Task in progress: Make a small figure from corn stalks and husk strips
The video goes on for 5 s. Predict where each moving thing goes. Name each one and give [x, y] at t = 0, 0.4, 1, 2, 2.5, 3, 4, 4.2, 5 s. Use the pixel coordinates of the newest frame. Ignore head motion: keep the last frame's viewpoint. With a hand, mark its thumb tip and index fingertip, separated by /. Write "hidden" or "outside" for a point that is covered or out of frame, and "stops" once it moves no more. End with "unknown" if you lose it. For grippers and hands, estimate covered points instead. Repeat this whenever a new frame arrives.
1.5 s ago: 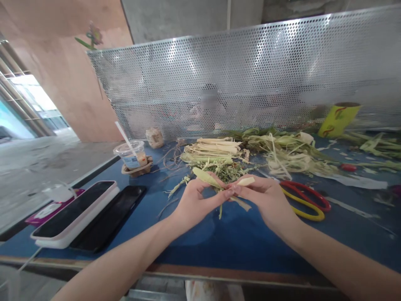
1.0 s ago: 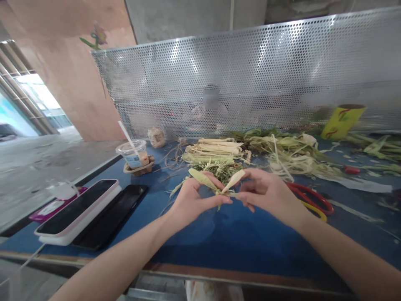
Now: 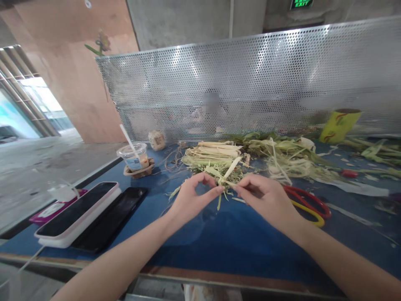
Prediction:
knotted corn husk figure: [222, 182] [228, 191] [227, 196] [221, 184] [221, 188] [220, 191] [220, 193] [225, 193] [225, 193]
left hand: [222, 186]/[215, 188] [223, 197]/[225, 201] [232, 196]/[234, 188] [224, 189]/[222, 179] [226, 193]/[224, 185] [225, 195]/[222, 193] [230, 199]/[228, 196] [233, 201]/[232, 205] [235, 202]/[236, 199]
right hand: [236, 187]/[238, 196] [225, 198]/[225, 185] [227, 200]/[228, 170] [228, 191]/[230, 190] [230, 189]/[230, 176] [235, 199]/[235, 194] [233, 202]/[226, 202] [232, 196]/[233, 200] [240, 192]/[227, 182]

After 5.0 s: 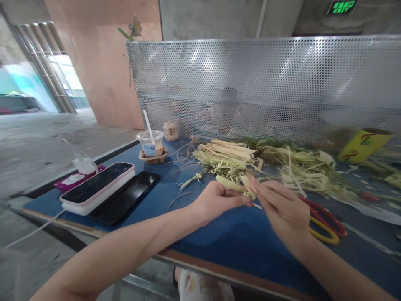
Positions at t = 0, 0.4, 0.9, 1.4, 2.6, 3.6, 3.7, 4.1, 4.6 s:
knotted corn husk figure: [245, 191] [241, 191] [243, 187] [241, 187] [240, 189] [242, 185] stops
left hand: [255, 201]/[255, 198] [252, 202]/[252, 208] [254, 196]/[256, 203] [246, 186]/[242, 192] [243, 189]/[242, 191] [249, 190]/[244, 189] [248, 188]/[242, 188] [251, 193]/[246, 192] [255, 195]/[247, 193]
right hand: [259, 193]/[250, 180] [254, 198]/[235, 185] [248, 194]/[242, 178] [255, 198]/[249, 192] [263, 211]/[241, 202] [247, 189]/[250, 190] [244, 185]/[249, 187] [248, 183]/[250, 185] [248, 182]/[250, 185]

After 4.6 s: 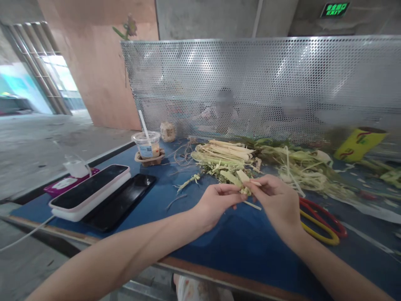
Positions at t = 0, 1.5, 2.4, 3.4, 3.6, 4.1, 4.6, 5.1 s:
knotted corn husk figure: [243, 186] [238, 187] [241, 185] [235, 185] [236, 185] [237, 187] [245, 186] [242, 187]
left hand: [253, 197]/[245, 194] [238, 184]/[240, 188] [242, 183]/[237, 183] [226, 194]/[233, 191] [236, 184]/[235, 192] [238, 182]/[240, 197] [245, 196]/[244, 191] [235, 191]/[237, 191]
right hand: [246, 183]/[248, 186] [247, 189]/[245, 189] [249, 187]/[246, 185] [249, 186]/[248, 187] [247, 188]/[247, 186] [247, 186]/[243, 192] [252, 177]/[248, 180] [253, 179]/[251, 165]

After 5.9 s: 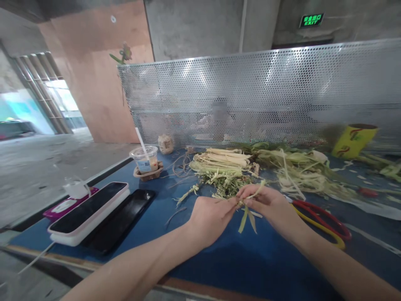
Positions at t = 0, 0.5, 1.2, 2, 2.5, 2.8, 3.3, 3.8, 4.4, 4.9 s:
knotted corn husk figure: [243, 205] [241, 206] [242, 203] [231, 177] [232, 182] [232, 184] [230, 185] [231, 187] [231, 188] [232, 191]
left hand: [237, 205]/[237, 205] [236, 206]/[236, 209] [235, 208]/[238, 198] [232, 174]/[232, 178] [234, 184]/[233, 181] [236, 186]/[234, 179] [237, 188]/[238, 182] [240, 193]/[239, 190] [236, 194]/[235, 192] [237, 197]/[237, 196]
right hand: [243, 201]/[242, 199] [244, 203]/[250, 205] [244, 196]/[247, 195] [252, 173]/[238, 168] [242, 184]/[237, 182] [242, 186]/[238, 186] [237, 191]/[236, 193] [238, 191]/[238, 191] [237, 188]/[240, 186] [243, 199]/[241, 200]

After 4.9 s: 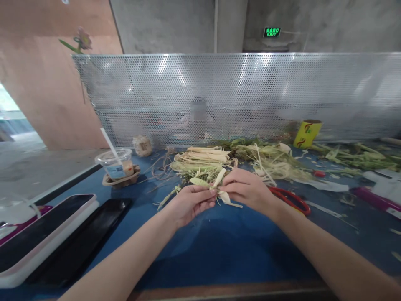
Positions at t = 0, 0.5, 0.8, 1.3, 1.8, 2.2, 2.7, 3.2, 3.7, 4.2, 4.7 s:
left hand: [218, 193]/[217, 192] [224, 197]/[223, 195] [225, 196]/[226, 196] [221, 192]/[221, 193] [229, 204]/[219, 197] [223, 191]/[220, 196] [227, 193]/[220, 197] [228, 198]/[223, 196] [226, 188]/[222, 195] [221, 184]/[218, 194] [226, 198]/[217, 206]
right hand: [223, 193]/[221, 195] [218, 184]/[220, 182] [223, 185]/[224, 185] [220, 186]/[220, 182] [217, 184]/[221, 184] [219, 184]/[219, 180] [221, 186]/[223, 181] [222, 182]/[226, 179] [224, 185]/[225, 181] [223, 185]/[223, 181] [219, 193]/[211, 196]

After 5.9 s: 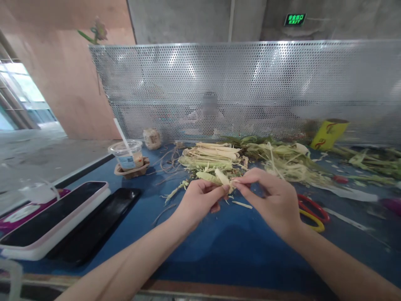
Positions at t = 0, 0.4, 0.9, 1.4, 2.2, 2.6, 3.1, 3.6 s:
knotted corn husk figure: [224, 182] [221, 181] [229, 188] [230, 204] [236, 190] [236, 190] [236, 190] [233, 193]
left hand: [232, 185]/[227, 198] [231, 186]/[228, 195] [235, 187]/[230, 203] [241, 197]/[236, 210] [235, 189]/[238, 196] [233, 187]/[236, 195] [234, 186]/[232, 201] [233, 187]/[226, 202]
right hand: [239, 182]/[236, 183] [236, 187]/[221, 187] [234, 183]/[227, 172] [232, 198]/[231, 201] [245, 193]/[243, 196] [245, 193]/[239, 200] [242, 195]/[229, 187] [236, 206]/[233, 205]

